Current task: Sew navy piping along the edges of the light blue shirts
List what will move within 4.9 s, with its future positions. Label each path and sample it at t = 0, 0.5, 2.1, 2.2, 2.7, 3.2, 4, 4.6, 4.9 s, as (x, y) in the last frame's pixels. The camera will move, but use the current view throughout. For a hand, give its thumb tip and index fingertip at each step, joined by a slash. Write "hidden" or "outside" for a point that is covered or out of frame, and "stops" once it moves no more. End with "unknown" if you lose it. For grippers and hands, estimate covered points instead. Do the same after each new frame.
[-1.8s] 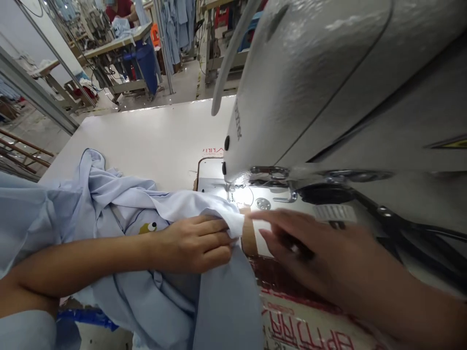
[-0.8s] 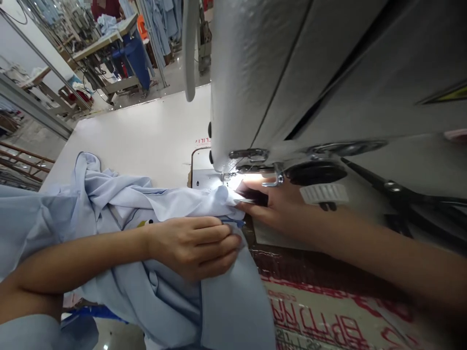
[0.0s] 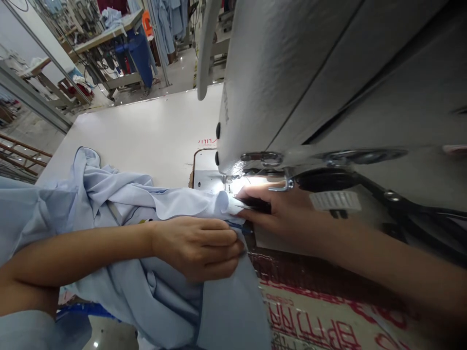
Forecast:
light blue shirt with navy piping: (146, 238) (145, 244) (151, 223) (151, 222) (156, 234) (154, 242) (149, 233) (146, 239) (146, 239)
small black thread snips: (254, 204) hidden (259, 242) (257, 238) (264, 235) (269, 232) (257, 236) (259, 231) (272, 216)
left hand: (236, 265)/(232, 257) (227, 257)/(232, 250) (217, 215)/(216, 223) (216, 215)/(216, 222) (221, 217)/(233, 214) (219, 217)/(219, 219) (214, 211)/(216, 213) (217, 223)/(220, 216) (208, 198)/(221, 195)

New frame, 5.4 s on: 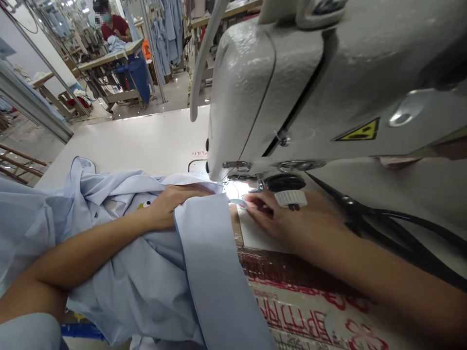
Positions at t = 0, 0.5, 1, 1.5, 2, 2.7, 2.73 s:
light blue shirt with navy piping: (146, 238) (145, 242) (138, 239) (140, 234) (142, 237) (141, 229) (141, 231)
small black thread snips: (255, 220) (251, 221) (248, 222) (249, 219) (250, 216) (238, 226) (237, 226)
left hand: (204, 211)/(217, 202) (205, 225)/(219, 217) (201, 245)/(215, 240) (200, 249)/(217, 242) (206, 238)/(217, 239) (207, 241)/(221, 231) (208, 240)/(220, 233)

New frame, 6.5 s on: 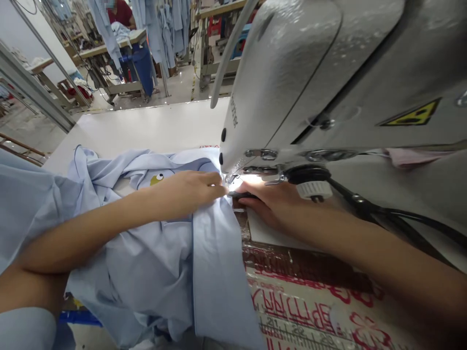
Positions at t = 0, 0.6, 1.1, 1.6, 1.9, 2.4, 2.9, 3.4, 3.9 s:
small black thread snips: hidden hidden (262, 237) (276, 253) (271, 254) (263, 254) (255, 255) (265, 252) (256, 252)
left hand: (205, 197)/(224, 202) (210, 192)/(217, 195) (206, 227)/(210, 230) (219, 228)/(215, 235) (211, 218)/(221, 210) (236, 226)/(227, 232) (229, 228)/(216, 236) (226, 223)/(222, 228) (220, 201)/(219, 200)

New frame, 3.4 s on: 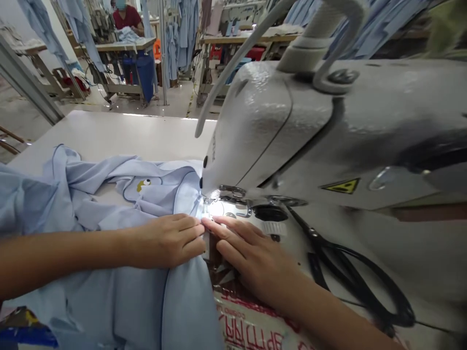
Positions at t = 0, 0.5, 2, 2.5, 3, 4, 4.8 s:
light blue shirt with navy piping: (124, 233) (125, 242) (119, 241) (114, 236) (103, 249) (116, 240) (120, 239)
small black thread snips: (230, 275) (222, 274) outside outside outside (228, 283) (233, 280)
left hand: (198, 244)/(194, 247) (195, 221)/(195, 220) unknown
right hand: (230, 244)/(213, 243) (226, 251)/(217, 257) outside outside outside/(236, 334) (226, 254)/(198, 248) (229, 248)/(203, 242)

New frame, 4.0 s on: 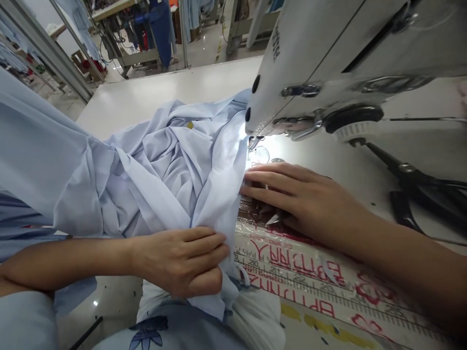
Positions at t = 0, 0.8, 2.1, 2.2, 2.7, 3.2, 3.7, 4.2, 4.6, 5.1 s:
light blue shirt with navy piping: (161, 185) (164, 185) (169, 161) (172, 161) (167, 167) (167, 165) (166, 166) (163, 160) (161, 158) (160, 157)
small black thread snips: (277, 218) (283, 215) (293, 187) (319, 224) (268, 304) (271, 232) (273, 193) (268, 190) (273, 194) (273, 191)
left hand: (214, 273)/(208, 272) (226, 271)/(224, 275) (222, 181)/(241, 174) (227, 165)/(234, 160) (233, 141)/(222, 144) (242, 194)/(235, 198) (237, 183)/(235, 186) (231, 179)/(233, 186) (231, 192)/(227, 193) (238, 194)/(232, 195)
right hand: (276, 193)/(241, 189) (279, 187)/(247, 184) (292, 177)/(264, 167) (276, 219)/(283, 216) (253, 262)/(249, 277) (276, 262)/(263, 264) (271, 183)/(240, 172) (264, 180)/(239, 173) (295, 171)/(259, 172) unknown

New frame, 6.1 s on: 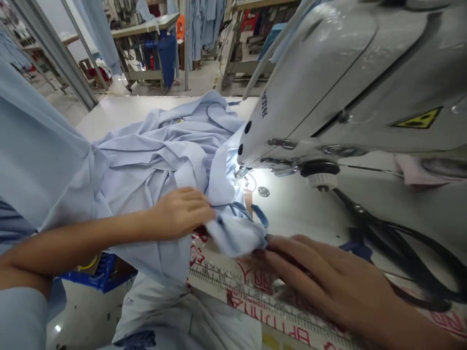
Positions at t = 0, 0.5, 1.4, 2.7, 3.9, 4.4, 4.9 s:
light blue shirt with navy piping: (164, 175) (157, 176) (164, 164) (169, 166) stops
small black thread snips: (247, 247) (225, 301) hidden (262, 215) hidden (253, 245) hidden

